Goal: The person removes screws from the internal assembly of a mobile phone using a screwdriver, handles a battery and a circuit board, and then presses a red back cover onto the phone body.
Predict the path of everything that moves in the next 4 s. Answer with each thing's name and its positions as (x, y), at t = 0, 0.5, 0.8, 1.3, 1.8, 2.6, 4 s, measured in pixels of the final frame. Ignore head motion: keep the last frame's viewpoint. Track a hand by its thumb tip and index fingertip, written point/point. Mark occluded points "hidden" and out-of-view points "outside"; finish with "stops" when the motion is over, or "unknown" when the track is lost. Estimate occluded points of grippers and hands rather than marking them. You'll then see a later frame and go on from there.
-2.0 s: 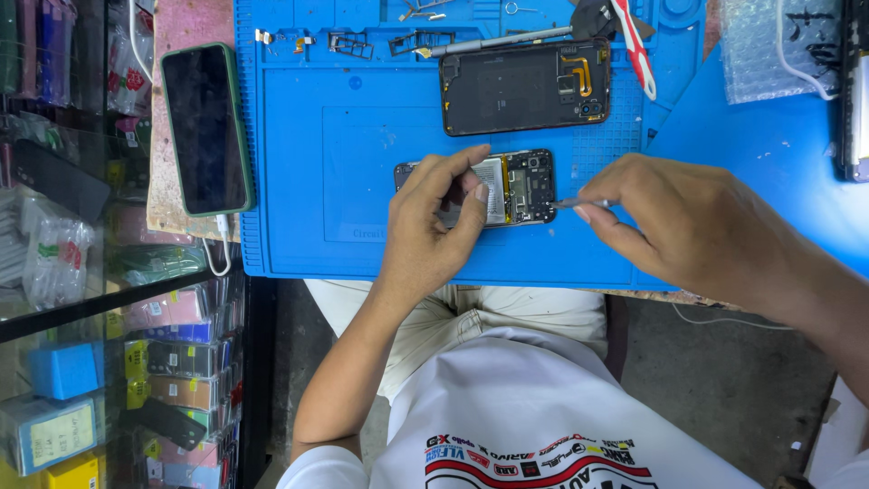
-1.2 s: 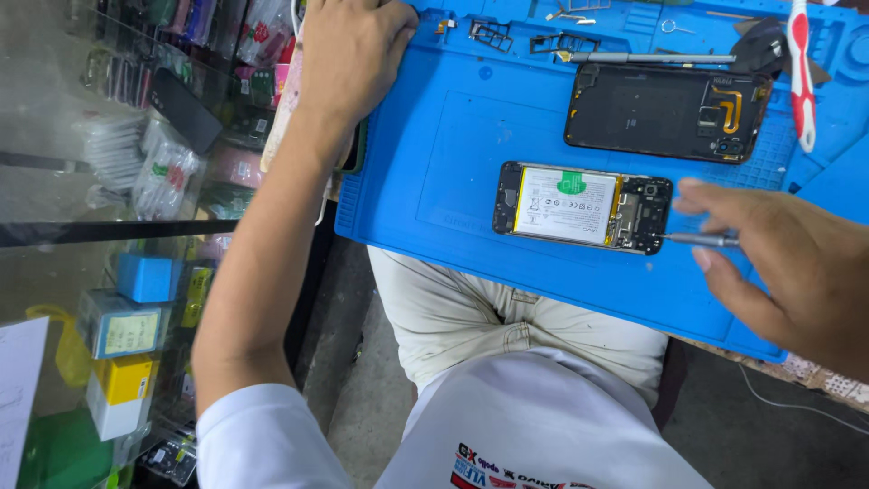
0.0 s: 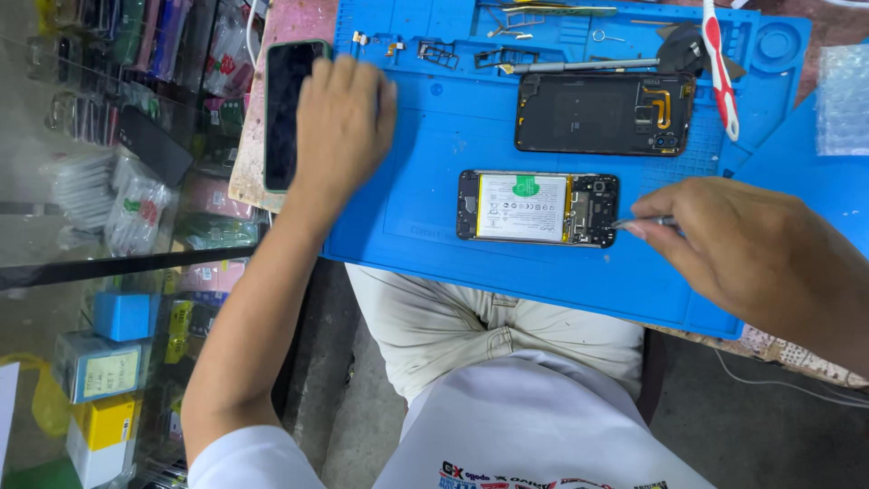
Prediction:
silver screwdriver with red cap: (657, 221) hidden hidden hidden (755, 182) stops
red phone back cover: (603, 114) (603, 114) (603, 114) (603, 114) (576, 149) (559, 130) (512, 193)
left hand: (395, 89)/(379, 93) (380, 163)/(371, 122) (450, 207)/(424, 153) (426, 198)/(424, 170) (450, 193)/(432, 169) (553, 195)/(579, 84) (505, 225)/(497, 179)
right hand: (642, 247)/(667, 223) (612, 260)/(632, 238) (610, 256)/(629, 243) (738, 230)/(758, 216) (681, 202)/(696, 189) (707, 193)/(738, 140) (721, 164)/(724, 145)

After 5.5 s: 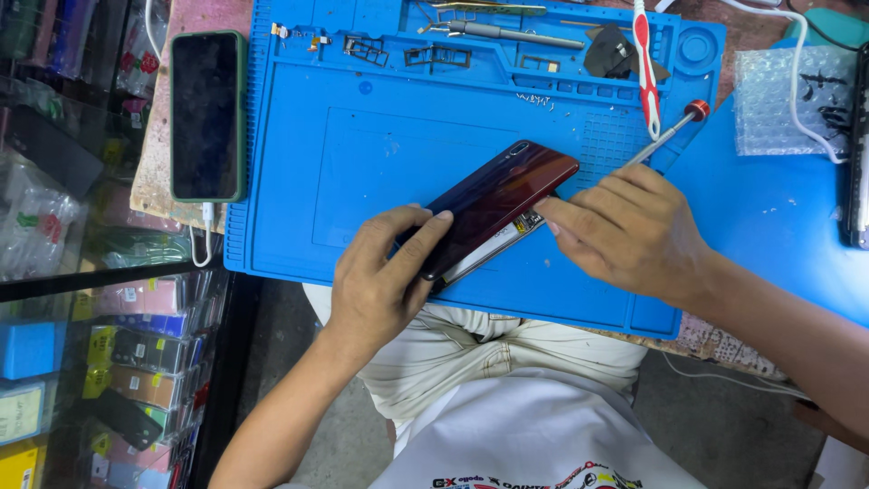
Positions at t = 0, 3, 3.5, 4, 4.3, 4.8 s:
red phone back cover: (489, 206) (490, 164) (490, 164) (490, 164) (498, 162) (480, 174)

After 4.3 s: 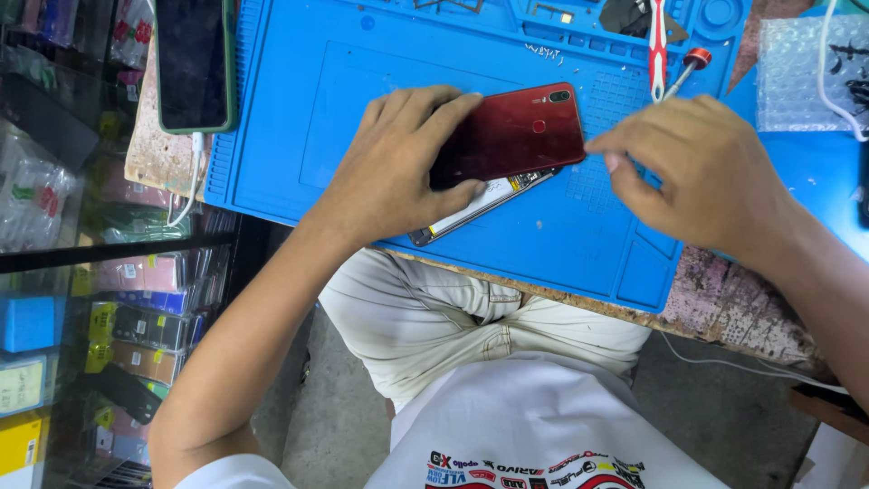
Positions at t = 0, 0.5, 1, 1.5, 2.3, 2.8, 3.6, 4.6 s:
red phone back cover: (500, 137) (480, 150) (483, 155) (464, 130) (462, 127) (467, 128) (497, 134) (467, 126)
left hand: (479, 196)/(479, 85) (461, 195)/(448, 122) (469, 208)/(443, 136) (437, 186)/(428, 106) (473, 204)/(529, 166) (474, 194)/(526, 171) (516, 178)/(537, 108) (498, 183)/(530, 163)
right hand: (615, 163)/(603, 154) (571, 197)/(548, 167) (549, 206)/(526, 174) (554, 207)/(517, 173) (576, 195)/(556, 173) (562, 212)/(536, 181) (553, 211)/(530, 181) (559, 207)/(537, 185)

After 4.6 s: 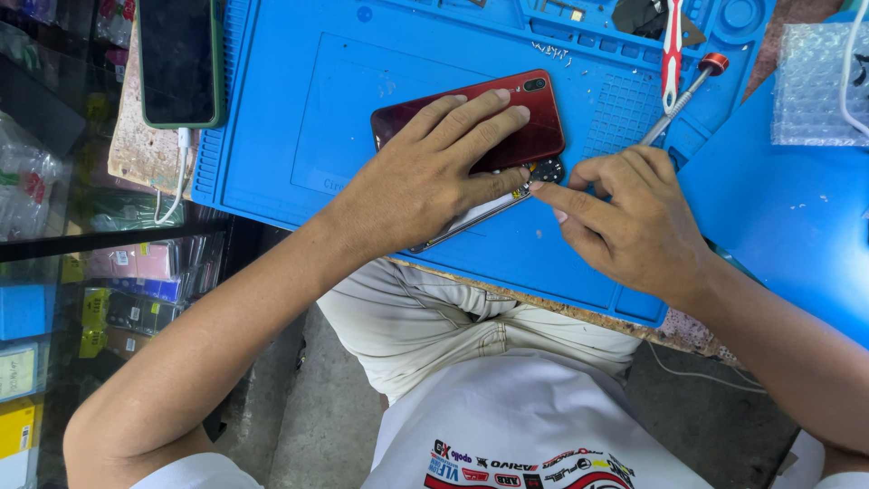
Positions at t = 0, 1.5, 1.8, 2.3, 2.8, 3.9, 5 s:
red phone back cover: (468, 128) (489, 129) (493, 129) (480, 127) (476, 132) (480, 128) (489, 131)
left hand: (498, 194)/(532, 175) (509, 179)/(520, 98) (500, 192)/(513, 126) (495, 217)/(521, 176) (488, 219)/(513, 181) (497, 216)/(509, 171) (482, 219)/(503, 149)
right hand: (561, 218)/(538, 195) (548, 205)/(535, 177) (550, 209)/(537, 179) (550, 207)/(534, 178) (549, 207)/(531, 180) (548, 211)/(533, 182) (546, 220)/(524, 197)

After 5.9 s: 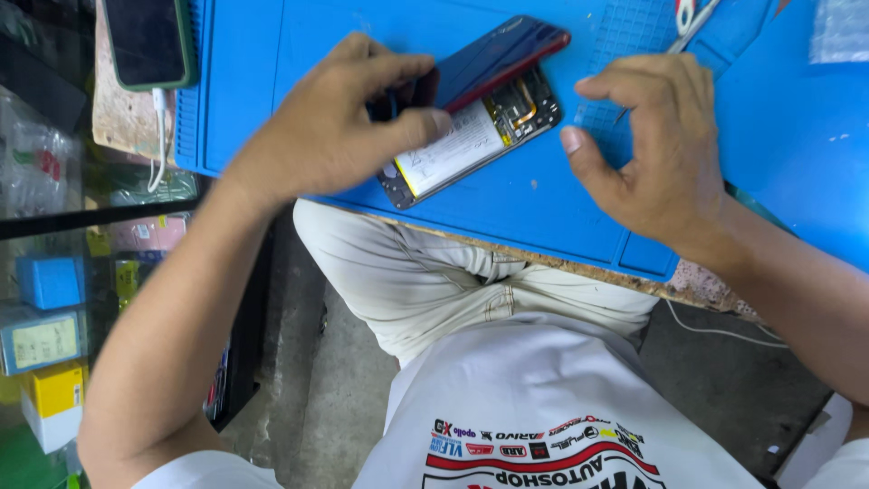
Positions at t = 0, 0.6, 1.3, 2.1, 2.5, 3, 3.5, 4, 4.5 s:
red phone back cover: (475, 71) (474, 122) (465, 123) (540, 140) (511, 104) (495, 122) (541, 150) (572, 153) (579, 201)
opened phone body with battery: (464, 140) (481, 157) (456, 126) (530, 126) (502, 88) (478, 113) (542, 143) (587, 147) (601, 203)
left hand: (436, 130)/(426, 68) (445, 189)/(427, 88) (434, 183)/(433, 104) (496, 183)/(489, 133) (537, 150)/(514, 99) (456, 144)/(455, 108) (473, 171)/(492, 131) (520, 177)/(532, 135) (555, 217)/(565, 164)
right hand: (577, 130)/(598, 95) (554, 160)/(550, 82) (545, 141)/(532, 88) (590, 161)/(595, 113) (584, 136)/(562, 69) (552, 156)/(538, 104) (592, 188)/(588, 138) (605, 204)/(603, 147) (617, 243)/(625, 175)

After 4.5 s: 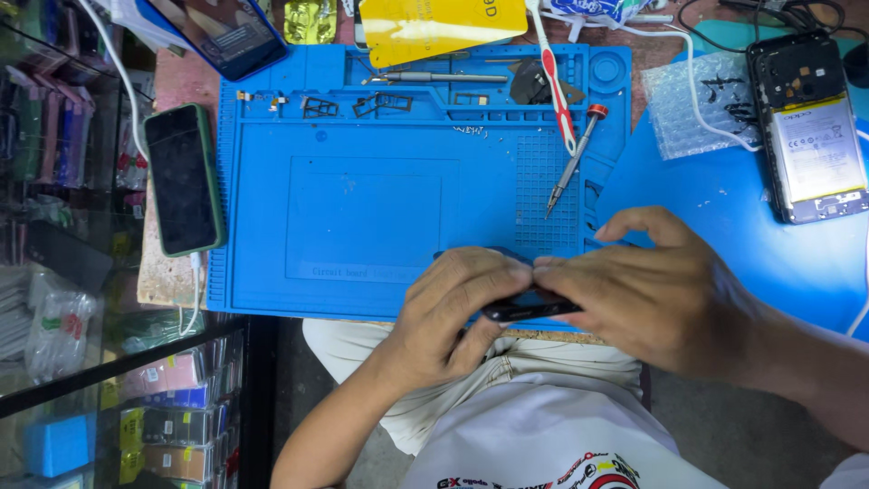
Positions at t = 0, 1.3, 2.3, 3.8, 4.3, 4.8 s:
red phone back cover: (527, 299) (514, 270) (487, 256) (520, 261) (513, 265) hidden
opened phone body with battery: (530, 311) (514, 277) (488, 261) (521, 264) (514, 275) (532, 235)
left hand: (511, 315)/(508, 276) (467, 288)/(471, 264) (457, 281)/(399, 231) (502, 281)/(506, 242) (482, 290)/(489, 254) (361, 255)/(290, 203)
right hand: (566, 324)/(555, 275) (534, 293)/(516, 232) (545, 275)/(541, 247) (542, 277)/(527, 239) (549, 296)/(531, 247) (557, 268)/(554, 236)

